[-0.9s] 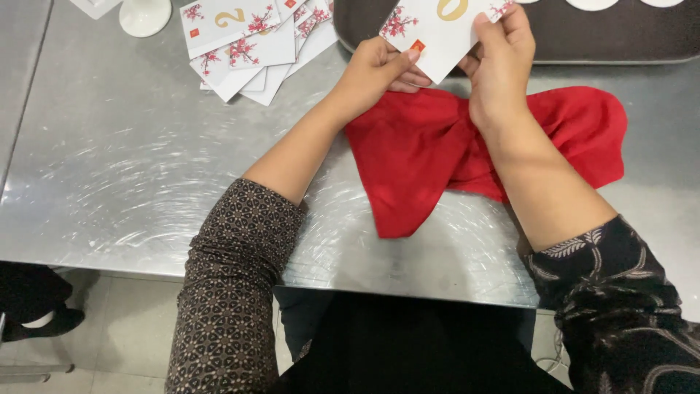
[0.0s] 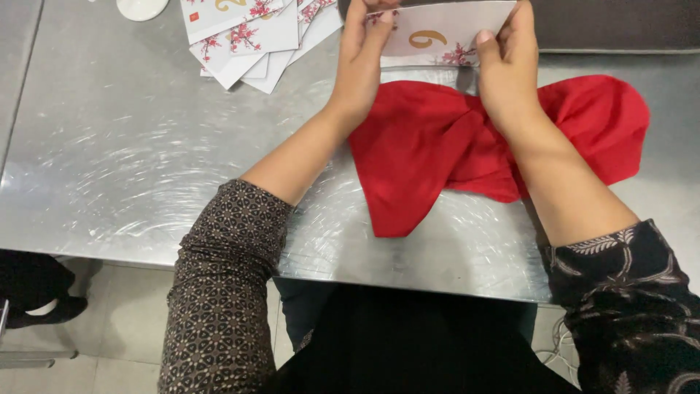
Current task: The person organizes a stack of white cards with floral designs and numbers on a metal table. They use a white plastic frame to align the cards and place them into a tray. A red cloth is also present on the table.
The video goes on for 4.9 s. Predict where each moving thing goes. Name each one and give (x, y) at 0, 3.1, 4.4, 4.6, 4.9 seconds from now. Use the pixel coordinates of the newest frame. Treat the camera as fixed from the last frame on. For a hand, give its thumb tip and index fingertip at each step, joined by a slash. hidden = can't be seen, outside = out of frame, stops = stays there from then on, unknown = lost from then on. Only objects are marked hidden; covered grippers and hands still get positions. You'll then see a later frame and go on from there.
white floral card number 6: (431, 38) (465, 16) stops
white floral card number 2: (227, 7) hidden (435, 34) (426, 46) (435, 61)
red cloth: (481, 142) (497, 167) (593, 135) stops
left hand: (385, 18)/(399, 8) outside (378, 56)/(372, 4) (386, 65)/(393, 39) (391, 75)/(404, 48)
right hand: (485, 38)/(488, 11) (394, 175)/(423, 171) (467, 55)/(473, 63) (462, 63)/(467, 61) (465, 69)/(474, 59)

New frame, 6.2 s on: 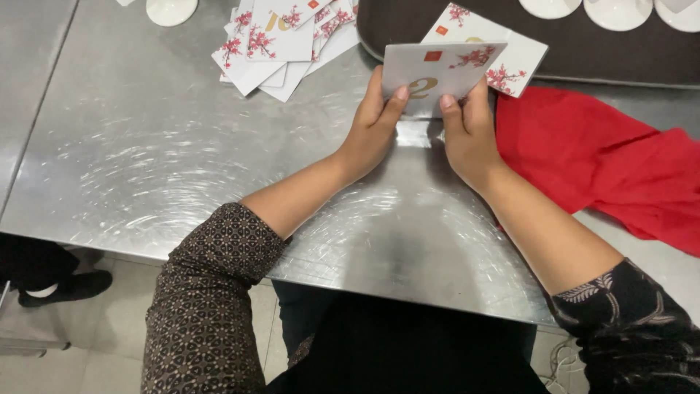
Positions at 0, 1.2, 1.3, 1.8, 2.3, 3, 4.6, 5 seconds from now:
white floral card number 6: (479, 38) (479, 38) (479, 38) (479, 38) (477, 39) (441, 55) (502, 104) (502, 104)
white floral card number 2: (429, 84) (466, 81) (502, 36) (519, 16) (522, 20) (505, 31) (506, 41) (506, 41)
white floral card number 7: (306, 4) (306, 4) (306, 4) (306, 4) (306, 4) (306, 4) (439, 31) (490, 56)
left hand: (404, 87)/(411, 71) (407, 89)/(407, 79) (375, 62)/(378, 60) (384, 71)/(385, 72) (512, 79)/(514, 86) (471, 86)/(473, 91) outside/(393, 6) (423, 20)/(431, 18)
right hand: (448, 95)/(457, 58) (548, 47)/(554, 54) (600, 11)/(612, 6) (575, 39)/(576, 38) (568, 38)/(569, 40) (555, 45)/(573, 44) (614, 30)/(589, 3) (515, 59)/(522, 24)

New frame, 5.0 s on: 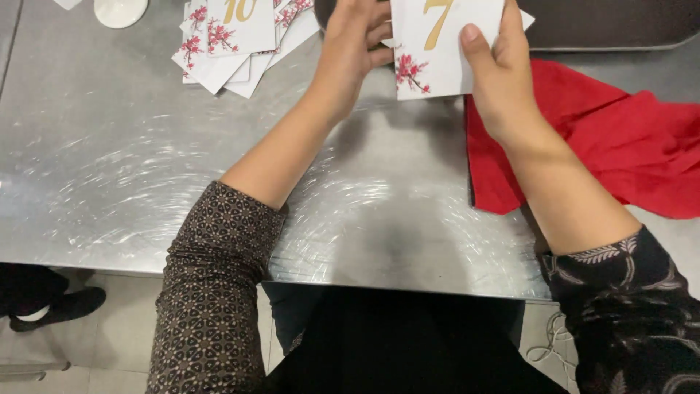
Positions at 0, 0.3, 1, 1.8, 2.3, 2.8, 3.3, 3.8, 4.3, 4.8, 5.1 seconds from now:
white floral card number 7: (440, 24) (419, 44) (402, 69) (417, 49) (419, 57) (422, 66) (413, 73) (411, 75) (417, 80) (454, 65) (422, 102)
left hand: outside (378, 40)/(389, 24) (377, 65)/(376, 67) (397, 69)/(389, 53) (401, 74)/(392, 64) (407, 82)/(393, 78) (404, 79)/(382, 54) (403, 83)/(386, 54) (407, 87)/(397, 60) (360, 34)/(431, 45) (391, 81)/(465, 102)
right hand: (470, 26)/outside (441, 53)/(442, 29) (414, 89)/(428, 50) (449, 60)/(459, 47) (490, 16)/outside (484, 26)/(478, 15) (471, 41)/(466, 33) (476, 48)/(467, 43) (447, 57)/(444, 14) outside (460, 45)/(455, 44)

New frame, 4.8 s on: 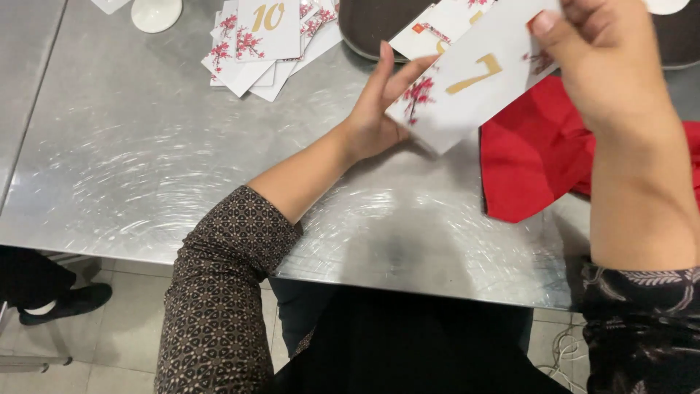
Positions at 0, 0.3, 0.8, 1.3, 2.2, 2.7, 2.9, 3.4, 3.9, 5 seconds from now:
white floral card number 7: (474, 77) (440, 110) (439, 108) (438, 106) (433, 115) (443, 62) (429, 70) (436, 67) (569, 32) (651, 48)
left hand: (384, 44)/(450, 57) (414, 89)/(481, 112) (414, 89)/(477, 109) (400, 73)/(478, 106) (416, 73)/(479, 114) (332, 41)/(414, 32) (327, 37)/(404, 27) (397, 43)/(414, 43) (390, 37)/(402, 49) outside
right hand: (536, 14)/(525, 5) (478, 57)/(474, 57) (483, 56)/(476, 60) (481, 58)/(469, 45) (469, 75)/(465, 67) (498, 41)/(501, 24) (484, 53)/(483, 37) (484, 55)/(486, 32) (622, 31)/(628, 12) (698, 58)/outside

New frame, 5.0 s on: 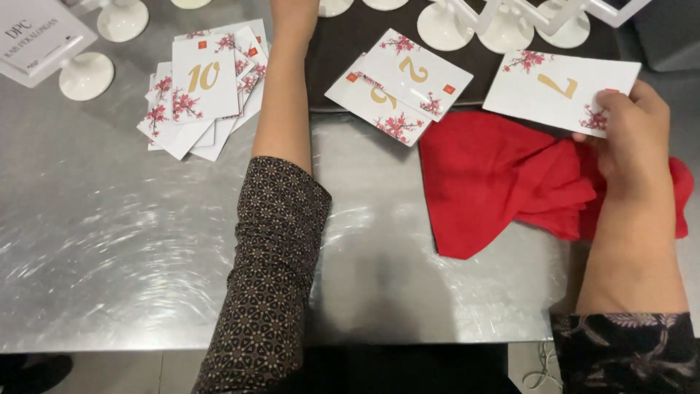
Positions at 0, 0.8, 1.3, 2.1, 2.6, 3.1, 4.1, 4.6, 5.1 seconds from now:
white floral card number 7: (560, 90) (593, 77) (546, 90) (494, 120) (494, 124) (487, 125) (410, 153) (392, 155) (357, 149)
white plastic frame stand: (328, 4) (329, 64) (331, 116) (321, 136) (320, 135) (320, 134) (345, 152) (362, 153) (358, 149)
right hand: (600, 98)/(601, 83) (638, 87)/(647, 77) (592, 86)/(602, 65) (545, 123)/(554, 97) (545, 126)/(566, 99) (532, 127)/(568, 99) (454, 153)/(459, 131) (453, 158)/(477, 123) (416, 184)/(423, 144)

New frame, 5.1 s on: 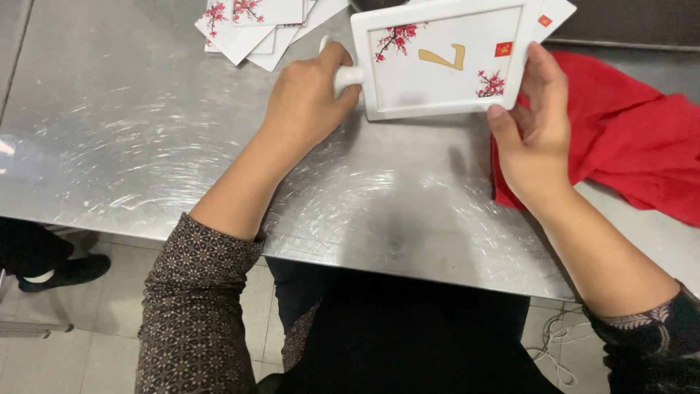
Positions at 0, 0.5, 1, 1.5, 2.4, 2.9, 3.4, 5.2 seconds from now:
white floral card number 7: (443, 58) (461, 76) (463, 77) (460, 78) (373, 8) (299, 27) (113, 70) hidden
white plastic frame stand: (443, 59) (467, 73) (469, 75) (469, 76) (387, 15) (311, 31) (124, 72) (164, 22)
left hand: (350, 87)/(343, 69) (367, 98)/(361, 75) (369, 97)/(363, 74) (366, 82)/(372, 59) (378, 95)/(375, 90) (324, 106)/(302, 116) (197, 120)/(180, 144) (167, 8)/outside
right hand: (502, 106)/(527, 55) (510, 82)/(544, 50) (528, 76)/(541, 49) (523, 86)/(537, 50) (533, 102)/(509, 82) (498, 112)/(483, 98) (486, 120)/(470, 118) (478, 124)/(462, 128)

